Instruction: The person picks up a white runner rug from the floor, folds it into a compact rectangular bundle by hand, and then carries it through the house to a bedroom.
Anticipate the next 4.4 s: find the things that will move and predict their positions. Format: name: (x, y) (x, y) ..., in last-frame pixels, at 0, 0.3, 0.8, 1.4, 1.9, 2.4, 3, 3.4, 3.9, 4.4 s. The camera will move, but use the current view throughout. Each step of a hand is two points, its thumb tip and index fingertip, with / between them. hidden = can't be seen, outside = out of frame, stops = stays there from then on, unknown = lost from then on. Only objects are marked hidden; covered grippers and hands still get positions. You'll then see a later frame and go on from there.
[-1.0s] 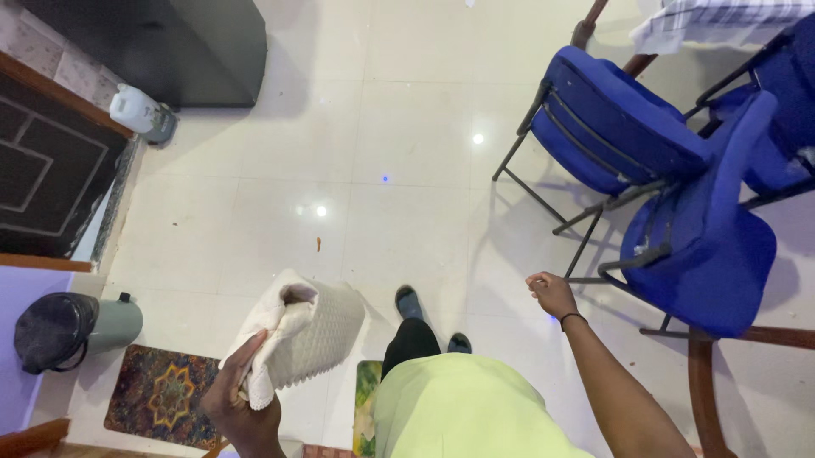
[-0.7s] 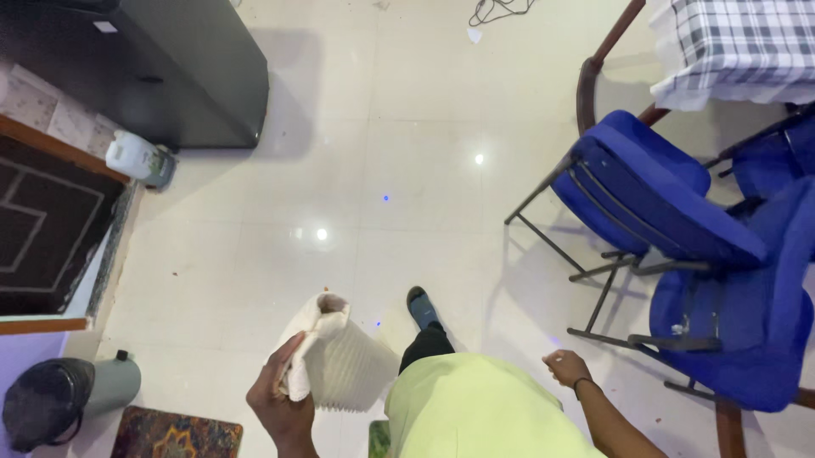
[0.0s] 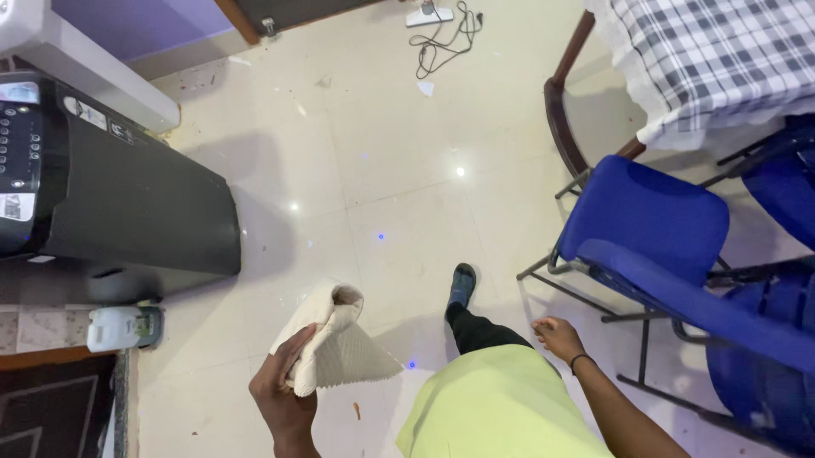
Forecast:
folded white runner rug: (334, 337) (318, 204) (349, 63) outside outside outside outside outside outside outside
left hand: (314, 345)/(308, 323) (293, 222)/(286, 194) (335, 73)/(333, 44) outside outside outside outside outside outside outside
right hand: (530, 318)/(531, 322) (518, 219)/(521, 224) (520, 172)/(528, 179) (531, 85)/(530, 97) outside outside outside outside outside outside

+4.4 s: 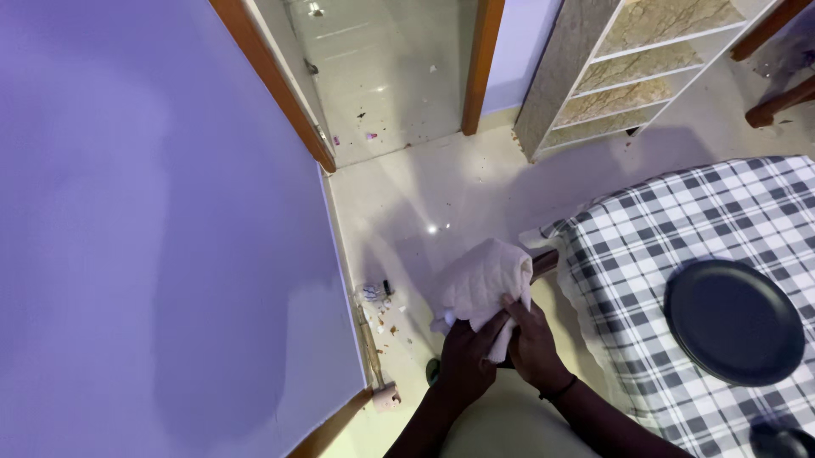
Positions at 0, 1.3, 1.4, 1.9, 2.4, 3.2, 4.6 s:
folded white runner rug: (485, 288) outside outside outside outside outside outside
left hand: (490, 347)/(504, 308) (395, 7)/outside outside outside outside outside outside
right hand: (509, 299)/(491, 293) (410, 0)/(406, 4) outside outside outside outside outside

